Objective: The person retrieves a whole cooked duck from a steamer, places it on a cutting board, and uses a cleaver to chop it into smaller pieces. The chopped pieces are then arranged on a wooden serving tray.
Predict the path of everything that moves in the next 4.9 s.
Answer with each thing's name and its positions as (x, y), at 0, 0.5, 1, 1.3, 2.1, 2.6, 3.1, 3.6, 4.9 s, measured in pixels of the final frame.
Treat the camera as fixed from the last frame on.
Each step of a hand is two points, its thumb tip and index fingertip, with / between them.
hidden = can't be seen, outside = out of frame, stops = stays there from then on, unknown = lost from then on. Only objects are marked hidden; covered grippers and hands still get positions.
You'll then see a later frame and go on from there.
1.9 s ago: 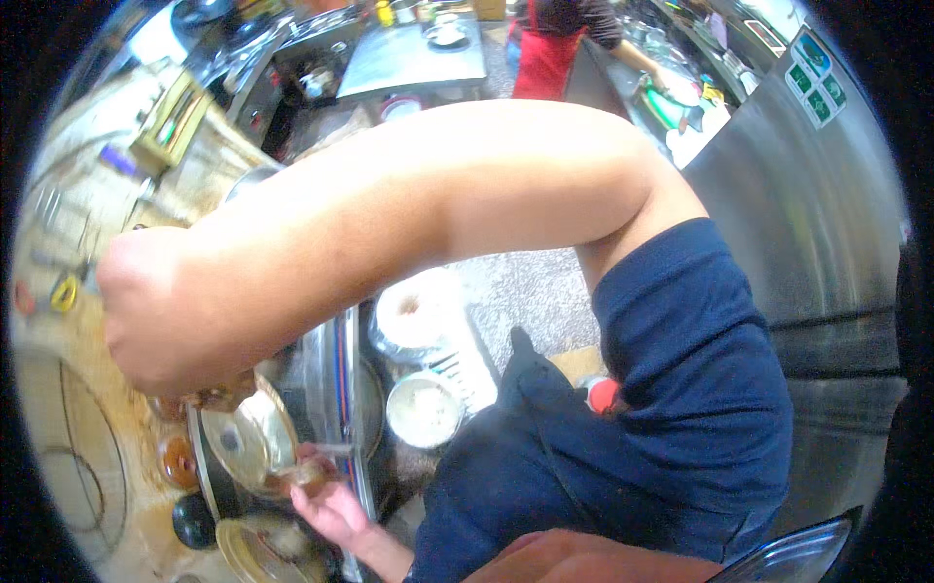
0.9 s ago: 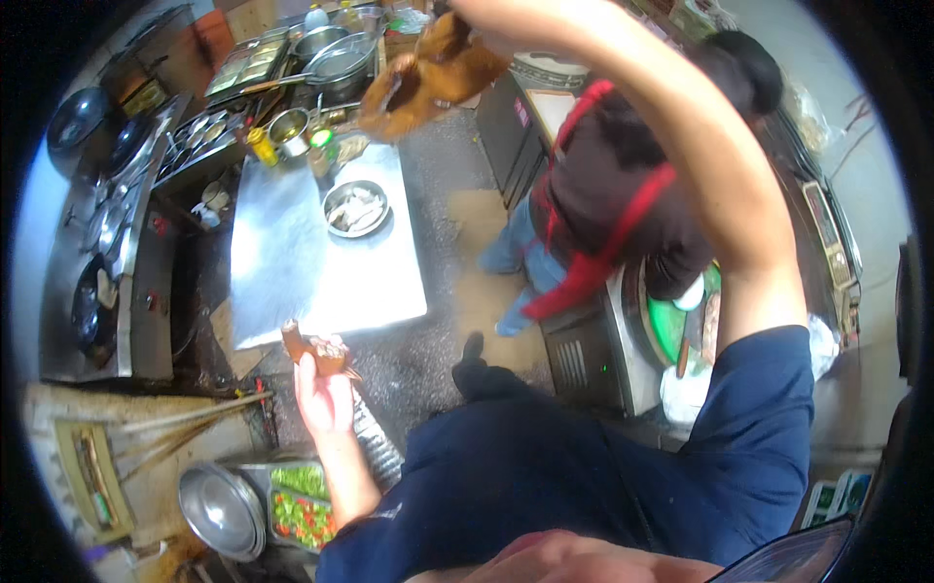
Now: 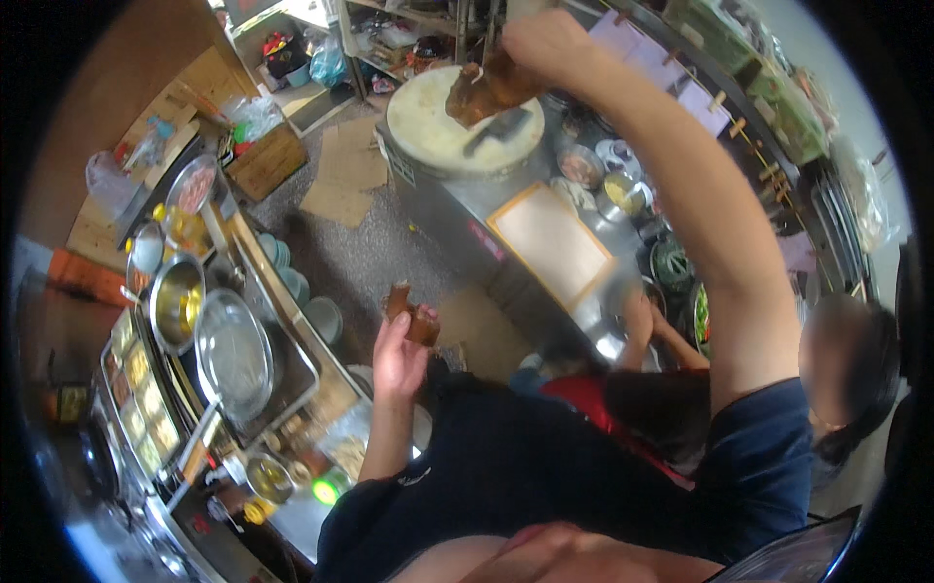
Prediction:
half of a cooked duck: (492, 87) (460, 81) (470, 91) stops
duck neck: (409, 316) (393, 160) (440, 118) (438, 104) (438, 104) (438, 104) (436, 125) (432, 126) (427, 116)
duck head: (425, 324) (382, 146) (437, 103) (431, 90) (576, 240) (577, 240) (571, 225) stops
steel cleaver: (501, 128) (501, 128) (501, 128) (501, 128) (501, 128) (501, 128) (502, 141) (533, 133) (449, 72)
left hand: (405, 317)/(408, 296) (398, 154)/(400, 150) (443, 113)/(439, 117) (432, 99)/(429, 103) (486, 198)/(491, 199) (441, 156)/(441, 154) (430, 134)/(434, 122) (426, 142)/(437, 132) (424, 137)/(428, 124)
right hand: (522, 57)/(526, 49) (495, 80)/(503, 76) (503, 122)/(512, 117) (454, 134)/(464, 125) (582, 252)/(585, 253) (587, 248)/(595, 247) (481, 164)/(502, 169) (519, 164)/(525, 171) (446, 108)/(454, 115)

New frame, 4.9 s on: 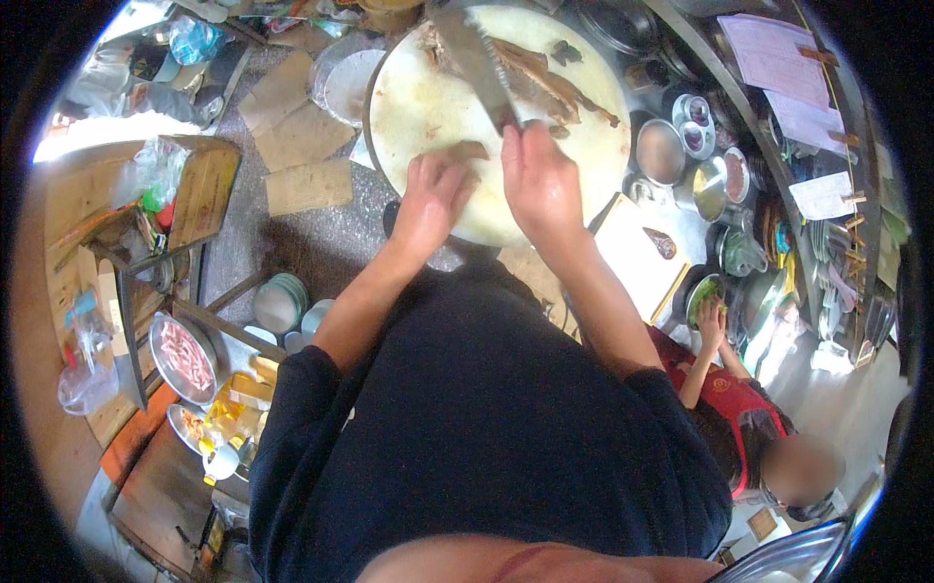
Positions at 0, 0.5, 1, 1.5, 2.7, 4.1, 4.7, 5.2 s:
duck neck: (461, 153) (449, 148) (443, 145) (442, 143) (498, 118) (652, 264) (644, 268) (647, 271)
steel cleaver: (479, 66) (465, 92) (463, 105) (434, 108) (578, 175) (655, 290) (669, 300) (678, 307)
left hand: (470, 189)/(469, 167) (459, 181)/(457, 163) (441, 172)/(452, 155) (429, 169)/(447, 147) (482, 134)/(471, 100) (648, 275)/(658, 253) (628, 278)/(633, 257) (638, 258)/(627, 248)
right hand: (502, 148)/(517, 154) (495, 138)/(510, 143) (489, 146)/(501, 151) (466, 147)/(480, 150) (581, 223)/(588, 231) (618, 304)/(608, 304) (639, 324)/(636, 330) (654, 331)/(651, 336)

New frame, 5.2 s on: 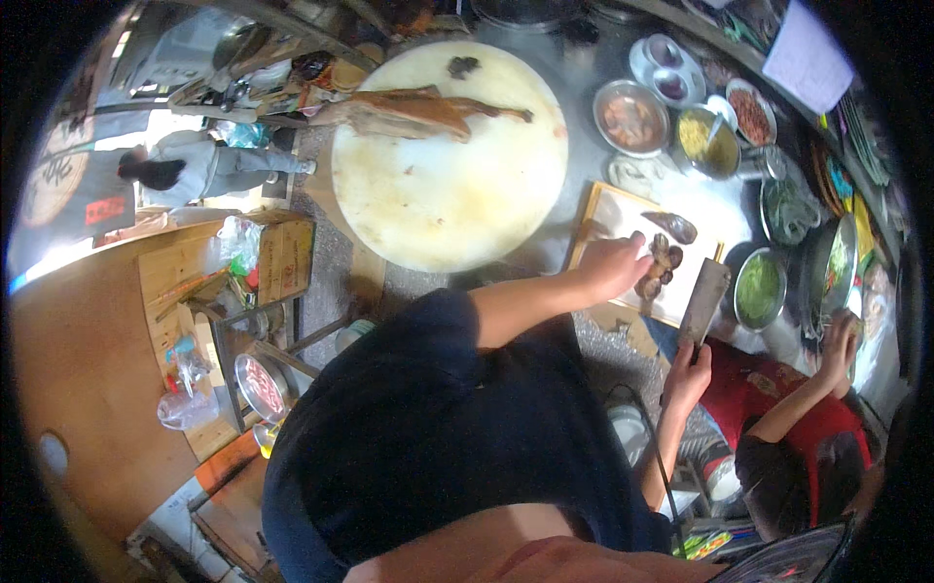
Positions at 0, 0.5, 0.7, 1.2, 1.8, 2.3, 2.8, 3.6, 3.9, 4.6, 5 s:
half of a cooked duck: (409, 114) (416, 130) (414, 165) (465, 144) (463, 146) (452, 146) (417, 127) (386, 111) (412, 138) (422, 156) (430, 153)
steel cleaver: (703, 303) (630, 220) (572, 223) (559, 207) (452, 194) (416, 180) (396, 168) (383, 169) (385, 145) (385, 158) (387, 155)
left hand: (643, 253)/(634, 245) (424, 121)/(430, 108) (421, 155)/(428, 144) (458, 155)/(465, 132) (429, 157)/(441, 136) (407, 138)/(415, 123) (391, 132)/(379, 130) (358, 146)/(351, 140) (347, 173)/(334, 168) (356, 192)/(340, 187) (362, 201)/(346, 189)
right hand: (688, 339)/(688, 345) (615, 280)/(612, 275) (554, 281)/(554, 278) (543, 260)/(534, 275) (462, 219)/(462, 221) (418, 194)/(430, 200) (407, 196)/(414, 195) (400, 204)/(411, 205) (393, 184)/(412, 188) (397, 208)/(411, 208) (400, 201)/(414, 200)

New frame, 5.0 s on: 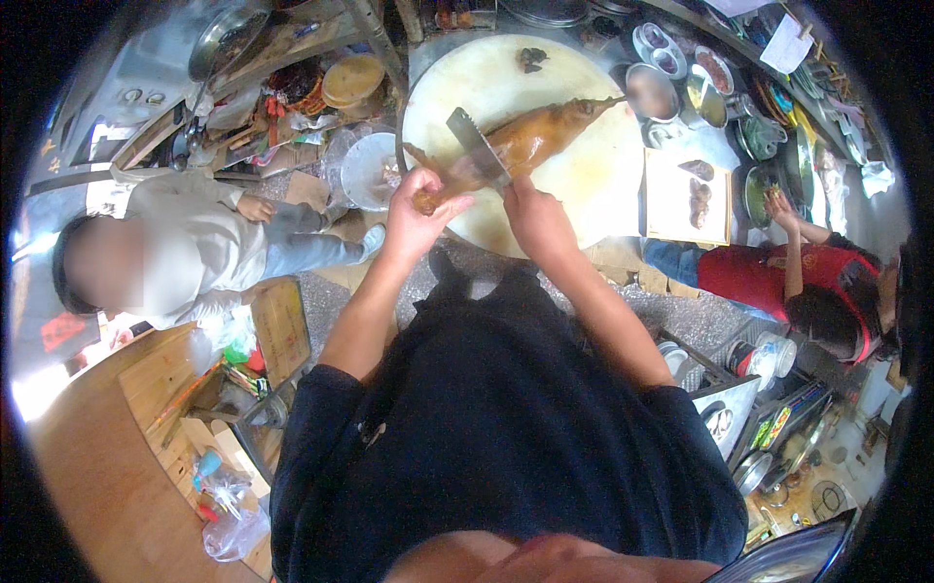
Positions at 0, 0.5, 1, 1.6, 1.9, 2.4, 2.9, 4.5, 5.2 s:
half of a cooked duck: (533, 138) (511, 150) (522, 148) (547, 143) (584, 128) stops
steel cleaver: (479, 147) (494, 62) (561, 48) (486, 163) (534, 156) (548, 181) (484, 111) (423, 122) (552, 95)
duck wing: hidden hidden hidden hidden (468, 161) (492, 156) (515, 147) (464, 192) (457, 168)
left hand: (469, 200)/(437, 192) (461, 194)/(436, 195) (473, 201)/(449, 197) (454, 196)/(441, 193) (454, 136)/(445, 144) (490, 169)/(493, 130) (474, 154)/(468, 132) (473, 196)/(489, 201) (473, 177)/(461, 185)
right hand: (510, 192)/(519, 190) (530, 148)/(544, 157) (536, 138)/(553, 146) (515, 192)/(526, 192) (557, 192)/(563, 196) (563, 222)/(562, 237) (491, 163)/(498, 164) (460, 153)/(474, 157) (566, 147)/(577, 155)

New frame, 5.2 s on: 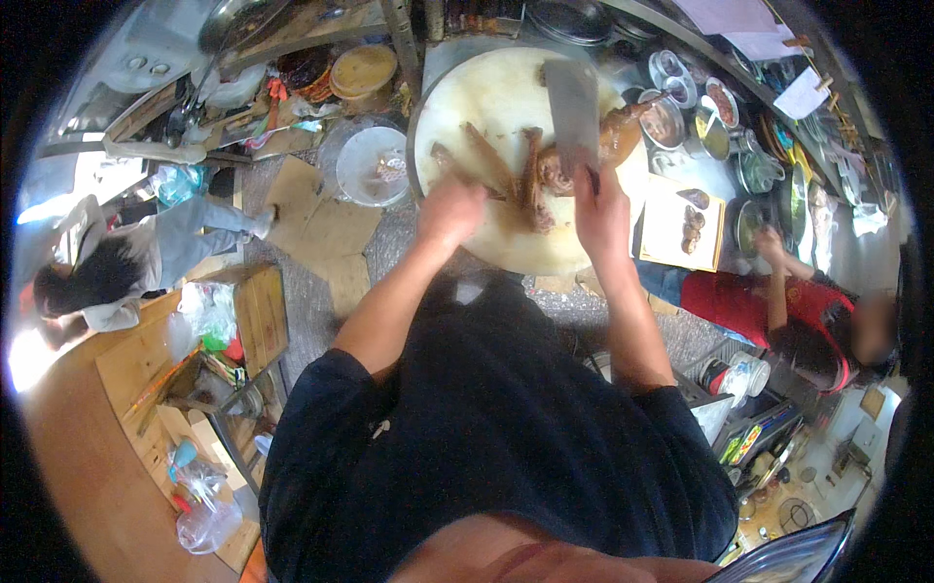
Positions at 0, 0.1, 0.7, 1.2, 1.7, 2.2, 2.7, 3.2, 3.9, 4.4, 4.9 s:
half of a cooked duck: (601, 146) (601, 146) (601, 146) (601, 146) (601, 154) (580, 192) (573, 190) (583, 172) (555, 162) (566, 176) (580, 164)
steel cleaver: (574, 117) (589, 163) (547, 218) (621, 208) (670, 193) (640, 201) (607, 184) (615, 184) (594, 186) (535, 166) (569, 169)
duck wing: (464, 175) (464, 172) (502, 110) (497, 101) (492, 92) stops
left hand: (481, 186)/(466, 192) (482, 178)/(447, 169) (517, 179)/(517, 123) (543, 152)/(536, 123) (617, 145)/(605, 121) (590, 213)/(577, 177) (586, 214)/(580, 180) (576, 195)/(584, 159) (563, 220)/(531, 193) (547, 214)/(535, 200) (494, 219)/(472, 187)
right hand: (580, 171)/(589, 179) (599, 215)/(609, 223) (556, 246)/(560, 247) (621, 255)/(615, 260) (679, 228)/(672, 239) (657, 227)/(652, 237) (619, 216)/(610, 222) (614, 223)/(605, 221) (629, 205)/(627, 205) (570, 182)/(569, 182) (605, 194)/(606, 198)

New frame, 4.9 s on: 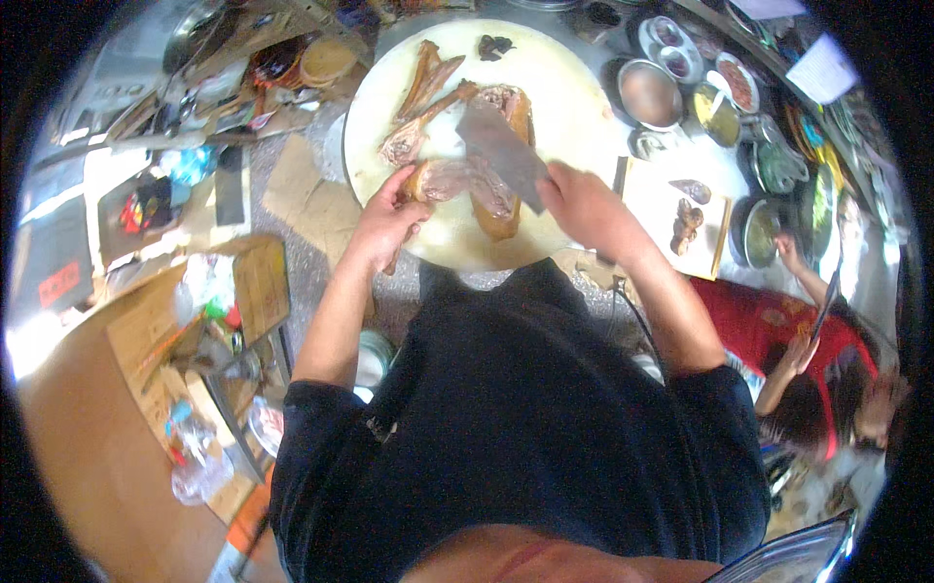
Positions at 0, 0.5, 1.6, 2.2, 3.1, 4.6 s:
steel cleaver: (502, 153) (481, 161) (496, 213) (490, 210) (492, 211) (528, 228)
duck leg: (428, 187) (425, 179) (443, 198) (438, 194) (446, 193) (459, 186)
left hand: (427, 208)/(413, 174) (410, 208)/(405, 165) (451, 188)/(447, 169) (450, 176)/(449, 169) (454, 169)/(454, 158) (398, 156)/(382, 126)
right hand: (543, 181)/(552, 186) (481, 213)/(486, 216) (511, 266)/(518, 269) (501, 263)/(509, 266) (502, 260)/(511, 265) (534, 276)/(542, 285)

